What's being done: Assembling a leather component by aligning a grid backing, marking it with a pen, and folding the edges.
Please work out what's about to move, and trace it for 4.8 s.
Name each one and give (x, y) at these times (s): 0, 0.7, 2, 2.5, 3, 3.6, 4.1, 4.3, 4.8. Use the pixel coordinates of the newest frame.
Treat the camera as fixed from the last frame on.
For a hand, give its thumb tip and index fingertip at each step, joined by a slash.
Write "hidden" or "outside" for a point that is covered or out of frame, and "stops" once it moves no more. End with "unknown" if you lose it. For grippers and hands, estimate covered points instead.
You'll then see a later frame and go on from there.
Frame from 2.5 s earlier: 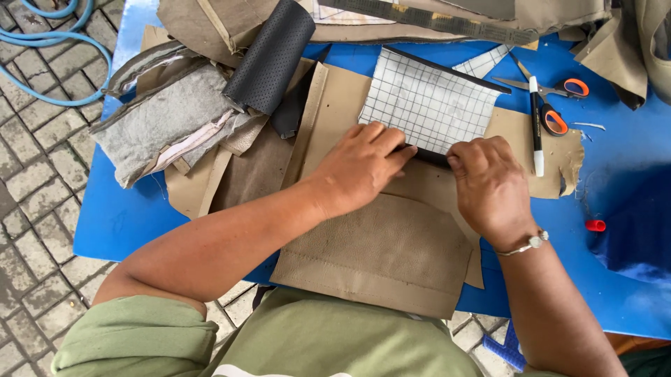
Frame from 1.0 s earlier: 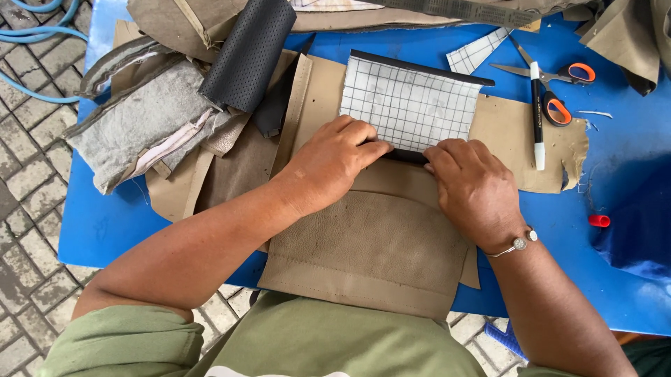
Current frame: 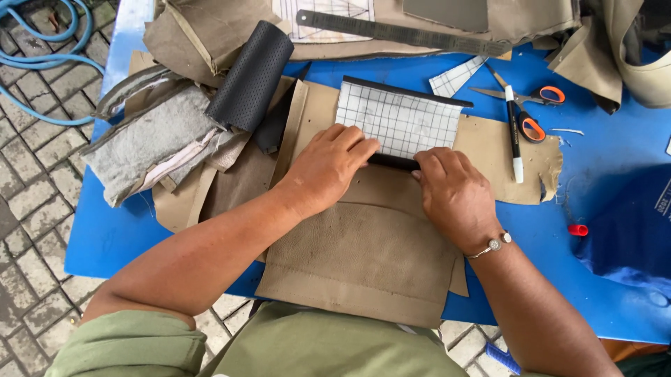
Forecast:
black leather piece with white grid backing: (398, 123) (399, 121) (430, 120) (358, 118) (388, 123) (389, 121) (400, 122) stops
white Castol glue tube: hidden hidden (363, 114) (379, 111) (437, 121) (440, 125) (438, 158) (437, 175) (432, 175)
left hand: (365, 161)/(373, 149) (406, 218)/(396, 162) (404, 216)/(396, 168) (407, 204)/(399, 161) (398, 185)/(403, 155) (388, 168)/(402, 161) (386, 167)/(402, 160) (387, 170)/(399, 159) (393, 169)/(398, 160)
right hand: (419, 171)/(420, 159) (427, 168)/(419, 161) (348, 105)/(339, 92) (372, 107)/(366, 92) (425, 132)/(428, 101) (427, 136)/(430, 113) (437, 163)/(435, 150) (428, 180)/(437, 165) (431, 184)/(438, 167)

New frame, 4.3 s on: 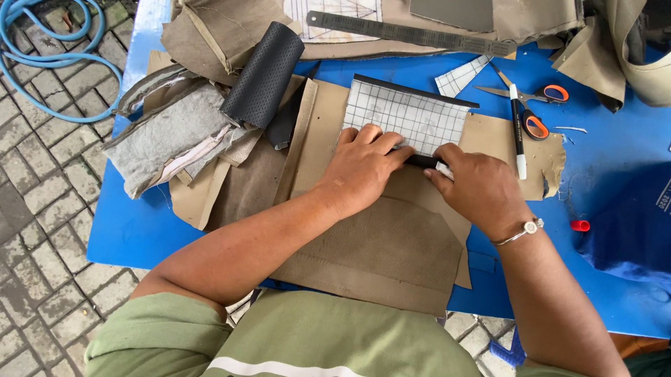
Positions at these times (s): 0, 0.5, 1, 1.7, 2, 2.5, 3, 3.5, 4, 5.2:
black leather piece with white grid backing: (406, 119) (407, 120) (405, 121) (389, 122) (435, 119) (384, 115) (399, 120) (404, 123) (411, 120) (408, 126)
white Castol glue tube: (443, 170) (438, 171) (439, 171) (422, 101) (354, 114) (408, 127) (439, 136) (493, 138) (499, 158) (499, 158)
left hand: (395, 165)/(407, 154) (400, 164)/(406, 155) (409, 200)/(417, 169) (421, 214)/(419, 163) (421, 216)/(417, 169) (419, 214)/(415, 167) (417, 212)/(415, 164) (394, 177)/(403, 163) (385, 156)/(391, 154) (374, 145)/(381, 145)
right hand: (434, 175)/(443, 160) (437, 179)/(444, 163) (435, 173)/(441, 163) (410, 98)/(400, 89) (344, 109)/(348, 111) (394, 129)/(399, 127) (422, 135)/(431, 136) (479, 139)/(504, 131) (424, 165)/(422, 159) (429, 161)/(422, 147)

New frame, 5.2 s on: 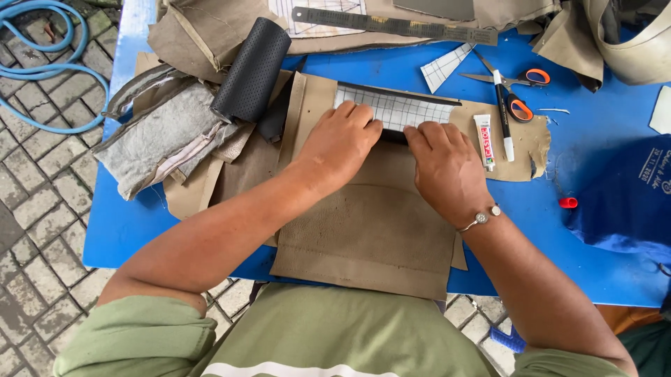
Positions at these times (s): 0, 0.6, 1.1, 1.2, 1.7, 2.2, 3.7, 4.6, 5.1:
black leather piece with white grid backing: (396, 113) (394, 113) (396, 108) (397, 109) (397, 100) (398, 96) (401, 83) (393, 112) (396, 119)
left hand: (365, 133)/(371, 134) (387, 167)/(379, 120) (375, 158)/(386, 115) (375, 159)/(386, 113) (384, 145)/(387, 96) (381, 149)/(394, 101) (395, 93)/(405, 37) (382, 108)/(379, 95) (369, 148)/(375, 136)
right hand: (419, 146)/(411, 133) (392, 170)/(406, 128) (394, 155)/(410, 115) (394, 163)/(411, 120) (391, 151)/(408, 108) (392, 138)/(411, 96) (411, 92)/(410, 81) (396, 147)/(404, 112) (397, 161)/(402, 135)

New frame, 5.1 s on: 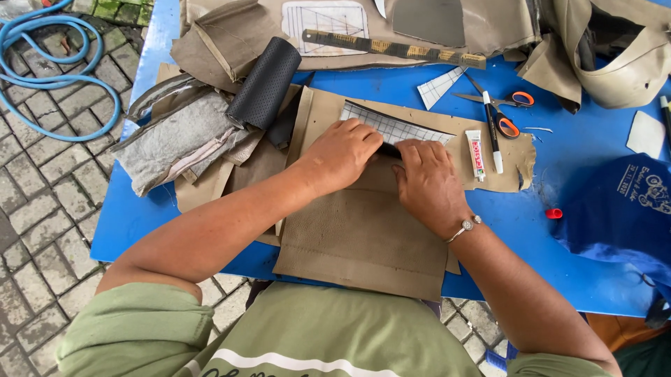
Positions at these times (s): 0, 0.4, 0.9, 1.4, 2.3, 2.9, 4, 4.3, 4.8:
black leather piece with white grid backing: (394, 131) (393, 141) (401, 124) (401, 123) (391, 149) (388, 125) (390, 136) stops
left hand: (369, 157)/(374, 146) (355, 180)/(368, 165) (380, 149)/(392, 137) (388, 139)/(389, 139) (366, 200)/(370, 162) (349, 177)/(372, 175) (354, 212)/(356, 212) (352, 207)/(362, 202) (353, 210)/(353, 210)
right hand: (394, 170)/(400, 146) (403, 189)/(396, 174) (412, 154)/(413, 139) (422, 152)/(418, 146) (408, 118)/(415, 107) (411, 72)/(417, 58) (395, 219)/(389, 210) (392, 217)/(391, 202) (392, 219)/(387, 215)

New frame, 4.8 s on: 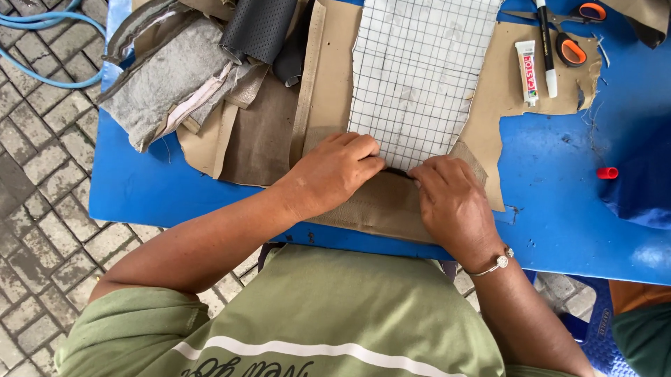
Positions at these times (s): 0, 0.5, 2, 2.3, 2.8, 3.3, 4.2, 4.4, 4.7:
left hand: (373, 169)/(372, 168) (376, 165)/(374, 164) (384, 166)/(383, 168) (389, 168)/(383, 168) (384, 190)/(392, 172) (403, 222)/(400, 171) (401, 220)/(398, 170) (400, 220)/(399, 171) (388, 217)/(384, 174)
right hand: (417, 180)/(412, 175) (412, 175)/(413, 172) (414, 175)/(406, 171) (412, 174)/(409, 172) (414, 190)/(407, 179) (416, 192)/(411, 174) (415, 199)/(406, 176) stops

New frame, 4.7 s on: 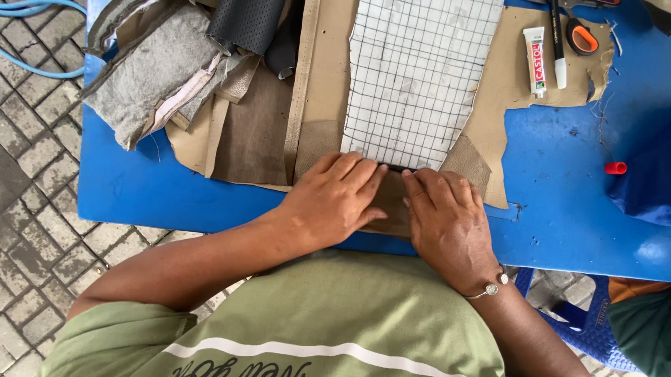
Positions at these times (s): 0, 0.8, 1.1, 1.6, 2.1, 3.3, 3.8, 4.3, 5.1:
left hand: (385, 216)/(381, 171) (386, 224)/(380, 164) (381, 225)/(373, 164) (354, 166)/(360, 161) (370, 166)/(364, 163) (372, 155)/(375, 154) (374, 164)/(376, 153) (382, 156)/(378, 161) (382, 159)/(379, 161)
right hand: (408, 197)/(407, 173) (407, 197)/(404, 175) (407, 196)/(405, 175) (407, 181)/(406, 174) (404, 178)/(408, 174) (404, 163)/(401, 161) (407, 160)/(405, 161) (407, 158)/(404, 157) (413, 164)/(420, 160)

